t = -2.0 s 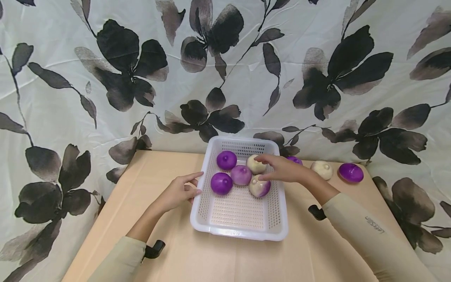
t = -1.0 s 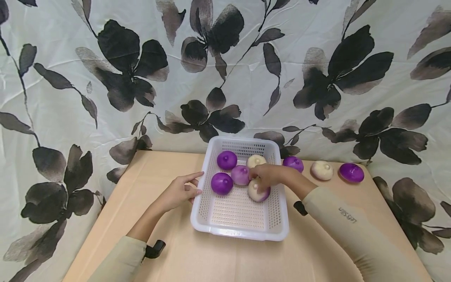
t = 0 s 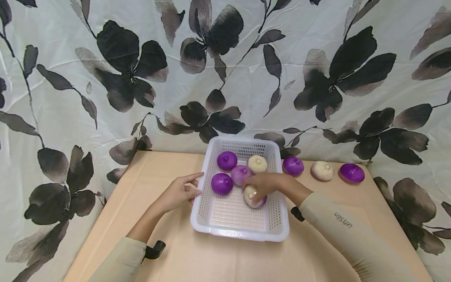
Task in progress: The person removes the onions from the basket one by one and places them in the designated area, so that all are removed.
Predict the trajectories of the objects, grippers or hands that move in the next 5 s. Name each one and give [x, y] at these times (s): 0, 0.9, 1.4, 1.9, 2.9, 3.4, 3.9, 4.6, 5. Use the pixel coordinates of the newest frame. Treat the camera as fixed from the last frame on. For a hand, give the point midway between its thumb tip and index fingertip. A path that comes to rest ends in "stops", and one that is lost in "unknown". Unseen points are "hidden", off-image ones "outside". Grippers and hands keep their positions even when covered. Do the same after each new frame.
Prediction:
cream onion with purple base: [254, 196] [255, 192] [268, 179] [293, 171] [298, 186] [295, 187] [294, 189] stops
right hand: [248, 199] [248, 195] [261, 180] [288, 169] [297, 181] [295, 181] [294, 184] stops

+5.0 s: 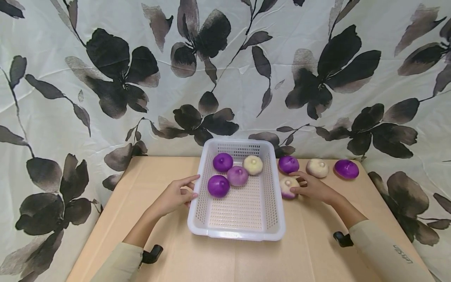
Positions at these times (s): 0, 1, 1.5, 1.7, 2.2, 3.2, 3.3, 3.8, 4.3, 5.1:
dark purple onion: [218, 186] [218, 186] [218, 186] [218, 186] [218, 186] [218, 185] [218, 186] [219, 192] [218, 198] [223, 195]
right hand: [290, 183] [291, 165] [264, 158] [253, 155] [226, 162] [217, 184] [216, 185] [214, 191] [211, 201] [215, 197]

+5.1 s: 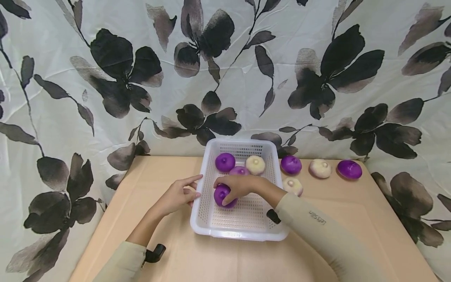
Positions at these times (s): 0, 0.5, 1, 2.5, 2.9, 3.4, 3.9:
dark purple onion: [225, 196] [236, 187] [263, 179] [327, 187] stops
right hand: [217, 198] [228, 188] [255, 178] [327, 182] stops

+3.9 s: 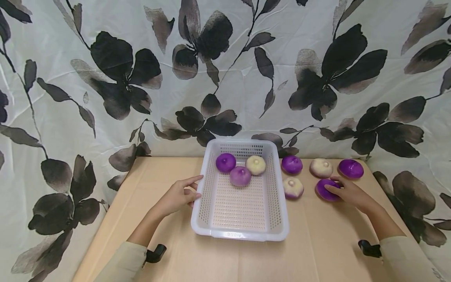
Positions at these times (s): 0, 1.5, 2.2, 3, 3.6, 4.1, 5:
light purple onion: [240, 176] [240, 176] [240, 176] [240, 176] [238, 178] [234, 182] [231, 185]
right hand: [329, 184] [299, 151] [247, 147] [232, 166] [236, 175] [231, 182] [225, 186]

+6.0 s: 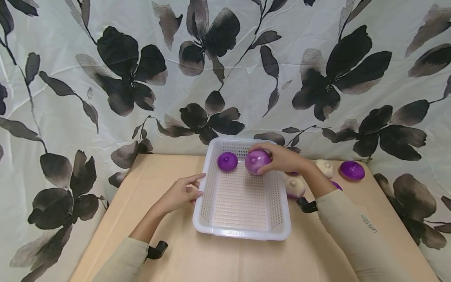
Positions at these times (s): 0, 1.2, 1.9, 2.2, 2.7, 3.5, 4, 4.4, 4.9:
light purple onion: [257, 162] [345, 167] [363, 185] [368, 192] [367, 193] stops
right hand: [252, 163] [344, 163] [365, 182] [370, 188] [372, 187] [371, 188] [370, 187] [373, 185] [355, 171]

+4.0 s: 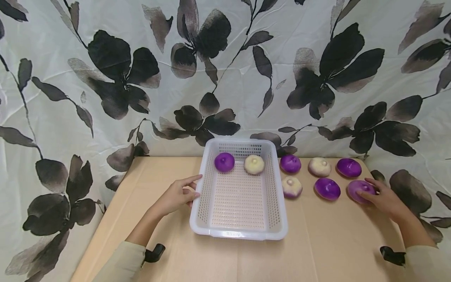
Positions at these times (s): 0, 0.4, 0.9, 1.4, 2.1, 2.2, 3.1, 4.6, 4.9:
small cream onion: [254, 164] [254, 164] [254, 164] [254, 164] [254, 164] [254, 164] [254, 164] [246, 167] [245, 167]
right hand: [365, 184] [369, 182] [351, 168] [306, 162] [263, 149] [259, 147] [248, 148] [243, 163] [241, 163]

